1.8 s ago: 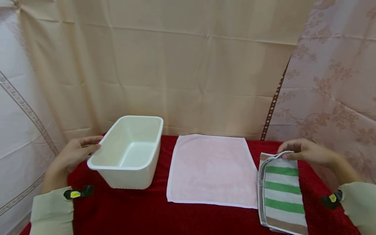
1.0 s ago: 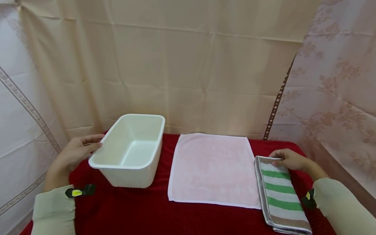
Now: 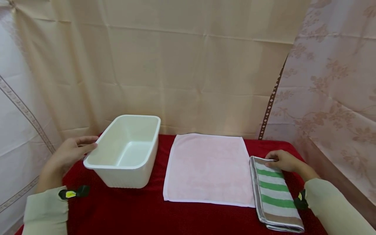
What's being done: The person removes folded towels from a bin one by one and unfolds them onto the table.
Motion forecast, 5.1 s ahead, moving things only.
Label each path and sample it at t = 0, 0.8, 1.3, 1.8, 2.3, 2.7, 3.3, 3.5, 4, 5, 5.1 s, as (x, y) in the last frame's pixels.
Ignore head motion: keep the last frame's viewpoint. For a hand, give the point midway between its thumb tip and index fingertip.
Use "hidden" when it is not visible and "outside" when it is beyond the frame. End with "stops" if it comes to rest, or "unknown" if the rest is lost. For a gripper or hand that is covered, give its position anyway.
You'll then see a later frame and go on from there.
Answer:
left hand: (100, 142) (111, 134) (156, 135) (199, 145) (227, 161) (244, 171) (258, 181) (261, 183) (265, 191) (273, 200) (273, 200)
right hand: (265, 164) (266, 165) (266, 165) (266, 165) (266, 164) (266, 164) (267, 164) (267, 164) (270, 163) (277, 163) (276, 163)

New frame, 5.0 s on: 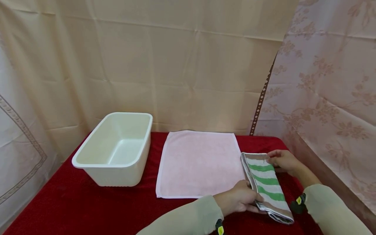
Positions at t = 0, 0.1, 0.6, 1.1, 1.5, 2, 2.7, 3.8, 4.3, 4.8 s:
green, white and brown striped towel: (267, 186) (268, 186) (272, 188) (273, 194) (273, 194) (274, 195) (273, 192) (234, 189) (224, 189) (221, 191)
left hand: (262, 194) (263, 194) (268, 199) (268, 205) (268, 202) (261, 185) (258, 176) (208, 170) (196, 171) (194, 173)
right hand: (266, 158) (266, 158) (269, 159) (271, 164) (271, 165) (271, 165) (271, 163) (250, 166) (244, 167) (242, 171)

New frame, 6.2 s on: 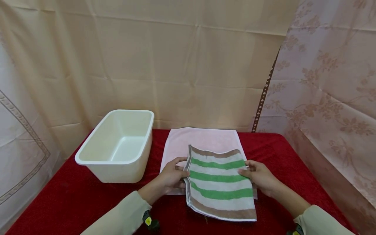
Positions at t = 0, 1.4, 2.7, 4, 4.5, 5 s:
green, white and brown striped towel: (219, 183) (194, 185) (190, 192) stops
left hand: (190, 166) (164, 169) (159, 183) (160, 186) stops
right hand: (238, 168) (218, 168) (213, 170) (160, 186) (169, 184) (189, 183)

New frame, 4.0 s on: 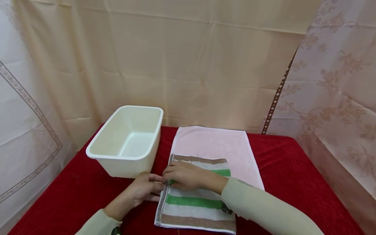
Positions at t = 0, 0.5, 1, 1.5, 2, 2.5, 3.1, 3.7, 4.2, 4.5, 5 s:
right hand: (168, 184) (176, 183) (196, 183) (214, 188) (211, 161) (208, 161) (216, 158) (234, 154) (234, 163) (233, 162) (237, 161)

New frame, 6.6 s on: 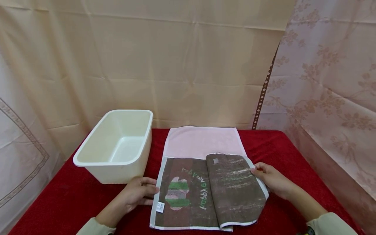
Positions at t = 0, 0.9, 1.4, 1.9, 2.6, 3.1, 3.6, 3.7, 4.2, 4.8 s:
green, white and brown striped towel: (210, 191) (218, 192) (223, 192) (225, 192) (226, 192) (226, 192) (225, 192) (225, 192) (226, 192) (229, 193)
left hand: (160, 187) (160, 187) (161, 187) (160, 187) (160, 187) (160, 187) (161, 188) (161, 187) (164, 180) (164, 177)
right hand: (250, 171) (277, 188) unknown

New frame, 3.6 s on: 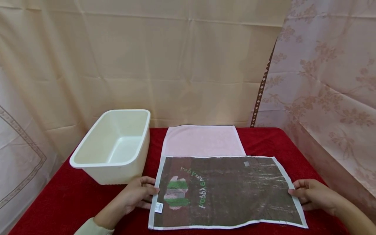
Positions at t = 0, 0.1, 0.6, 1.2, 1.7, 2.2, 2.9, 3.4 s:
green, white and brown striped towel: (224, 191) (224, 191) (225, 191) (228, 191) (233, 191) (232, 192) (232, 192) hidden
left hand: (160, 187) (160, 186) (163, 180) (162, 177) (164, 178) (164, 180) (163, 183) unknown

